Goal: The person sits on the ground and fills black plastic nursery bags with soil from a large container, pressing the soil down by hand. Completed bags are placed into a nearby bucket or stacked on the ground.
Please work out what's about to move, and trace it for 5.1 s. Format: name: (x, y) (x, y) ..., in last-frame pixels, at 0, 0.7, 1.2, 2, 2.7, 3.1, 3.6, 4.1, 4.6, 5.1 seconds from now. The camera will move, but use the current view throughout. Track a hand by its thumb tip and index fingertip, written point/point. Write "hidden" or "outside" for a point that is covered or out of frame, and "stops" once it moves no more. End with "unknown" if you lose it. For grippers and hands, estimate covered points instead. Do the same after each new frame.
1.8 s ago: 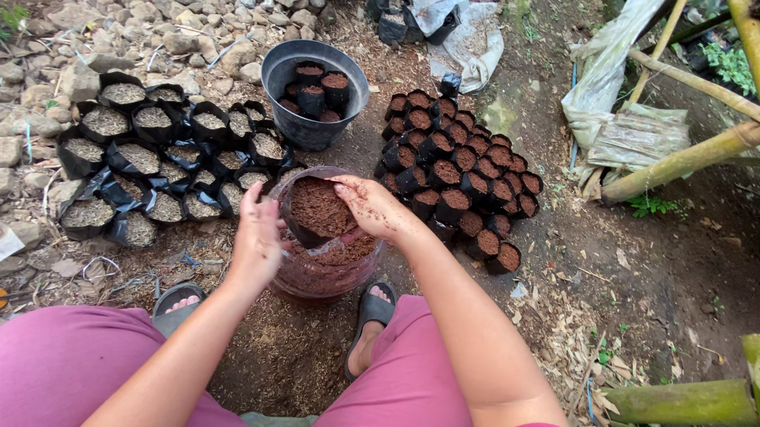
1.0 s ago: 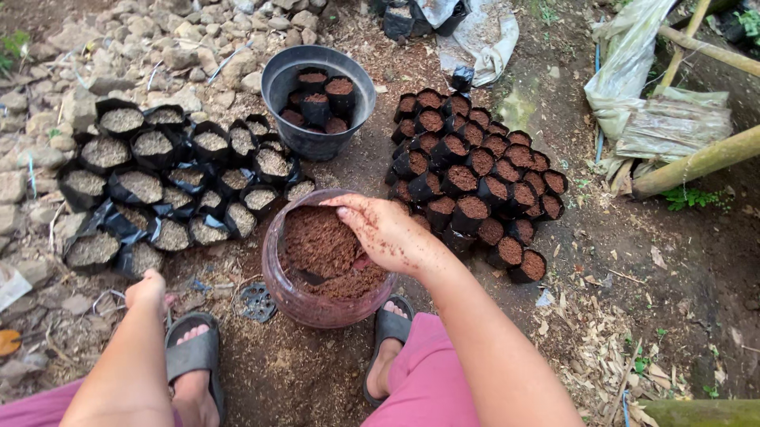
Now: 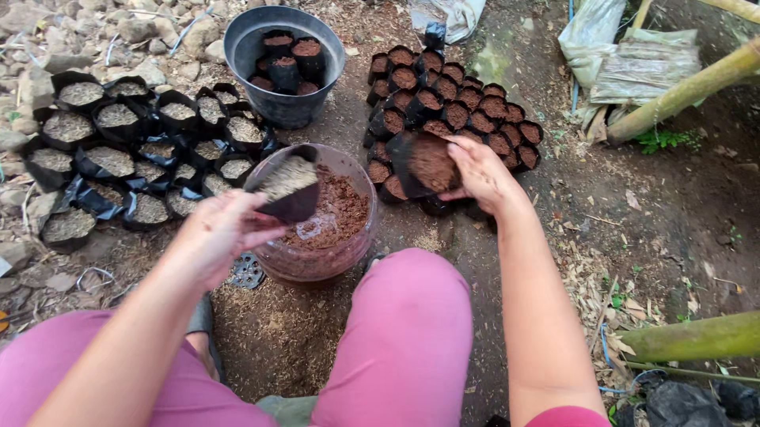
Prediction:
black nursery bag filled with brown soil: (426, 165) (416, 218) (415, 210) stops
black nursery bag with rice husks: (286, 186) (324, 183) (318, 182) (319, 185) (319, 182) (319, 194) (278, 172) (305, 155) (283, 154) (291, 161)
left hand: (258, 197)/(263, 208) (310, 202)/(319, 197) (304, 202)/(309, 184) (306, 203)/(309, 189) (291, 187)/(303, 189) (304, 189)/(288, 190) (309, 188)/(260, 152) (329, 182)/(273, 140) (308, 168)/(262, 147) (314, 184)/(275, 150)
right hand: (452, 145)/(439, 142) (427, 220)/(429, 213) (425, 197)/(423, 202) (425, 202)/(416, 199) (358, 170)/(350, 146) (334, 171)/(327, 164) (330, 160)/(335, 136) (293, 188)/(289, 169) (334, 197)/(323, 188) (350, 172)/(341, 162)

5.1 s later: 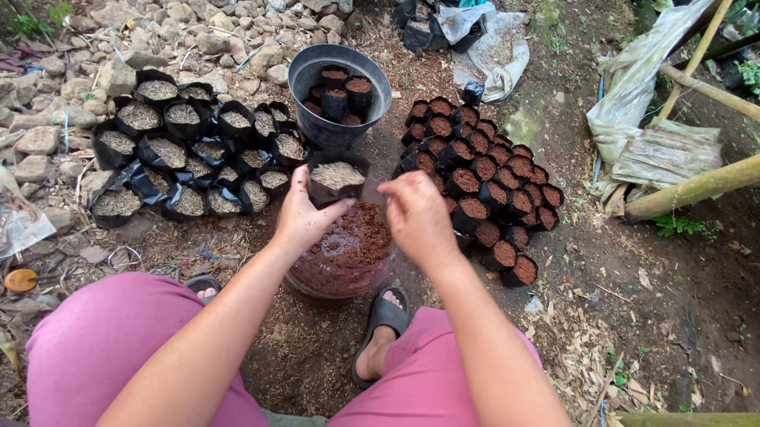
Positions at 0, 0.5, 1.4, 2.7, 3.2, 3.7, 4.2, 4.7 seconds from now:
black nursery bag with rice husks: (336, 179) (361, 222) (342, 192) (359, 180) (356, 180) (354, 178) (356, 180) (359, 181)
left hand: (352, 203)/(321, 167) (368, 263)/(356, 182) (360, 232)/(328, 162) (369, 220)/(348, 153) (366, 219)/(346, 154) (362, 218)/(344, 154) (366, 218)/(353, 155) (367, 221)/(356, 156)
right hand: (391, 197)/(385, 187) (368, 191)/(369, 184) (380, 184)/(376, 177) (337, 199)/(336, 191) (332, 210)/(332, 200) (327, 217)/(329, 206) (335, 206)/(337, 194) (326, 212)/(329, 197)

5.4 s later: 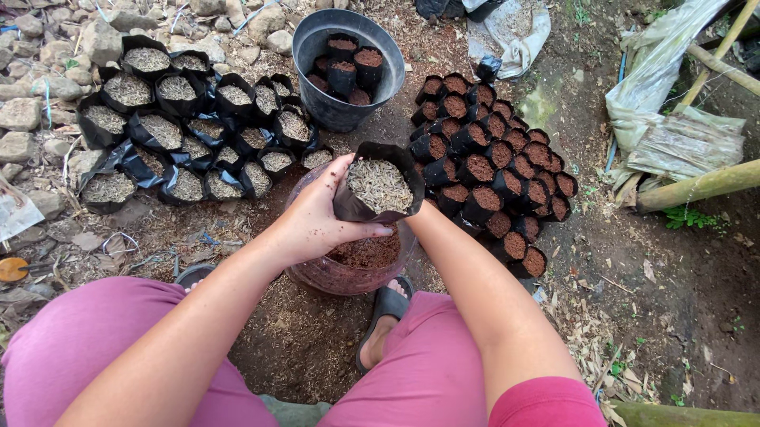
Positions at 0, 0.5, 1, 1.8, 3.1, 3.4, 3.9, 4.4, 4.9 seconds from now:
black nursery bag with rice husks: (379, 185) (369, 194) (334, 178) (348, 191) (346, 201) (350, 198) (350, 203) (354, 202) (346, 193)
left hand: (385, 233)/(376, 156) (377, 244)/(354, 156) (358, 215)/(330, 151) (367, 225)/(326, 159) (366, 233)/(339, 176) (371, 231)/(339, 172) (374, 232)/(350, 170) (379, 237)/(355, 172) (368, 230)/(336, 163)
right hand: (349, 186)/(354, 170) (327, 212)/(331, 192) (359, 209)/(361, 201) (401, 186)/(389, 162) (362, 221)/(354, 196) (370, 220)/(366, 173) (363, 219)/(352, 199) (371, 206)/(366, 190) (397, 176)/(384, 169)

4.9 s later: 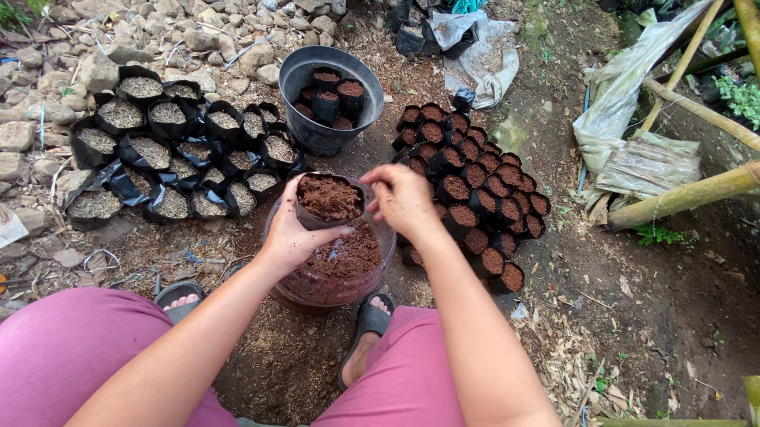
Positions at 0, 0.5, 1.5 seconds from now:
black nursery bag with rice husks: (328, 200) (327, 194) (343, 194)
left hand: (348, 233)/(319, 175) (347, 221)/(316, 175) (337, 206)/(320, 171)
right hand: (374, 187)/(363, 180) (351, 212)/(356, 193) (369, 188)/(361, 184)

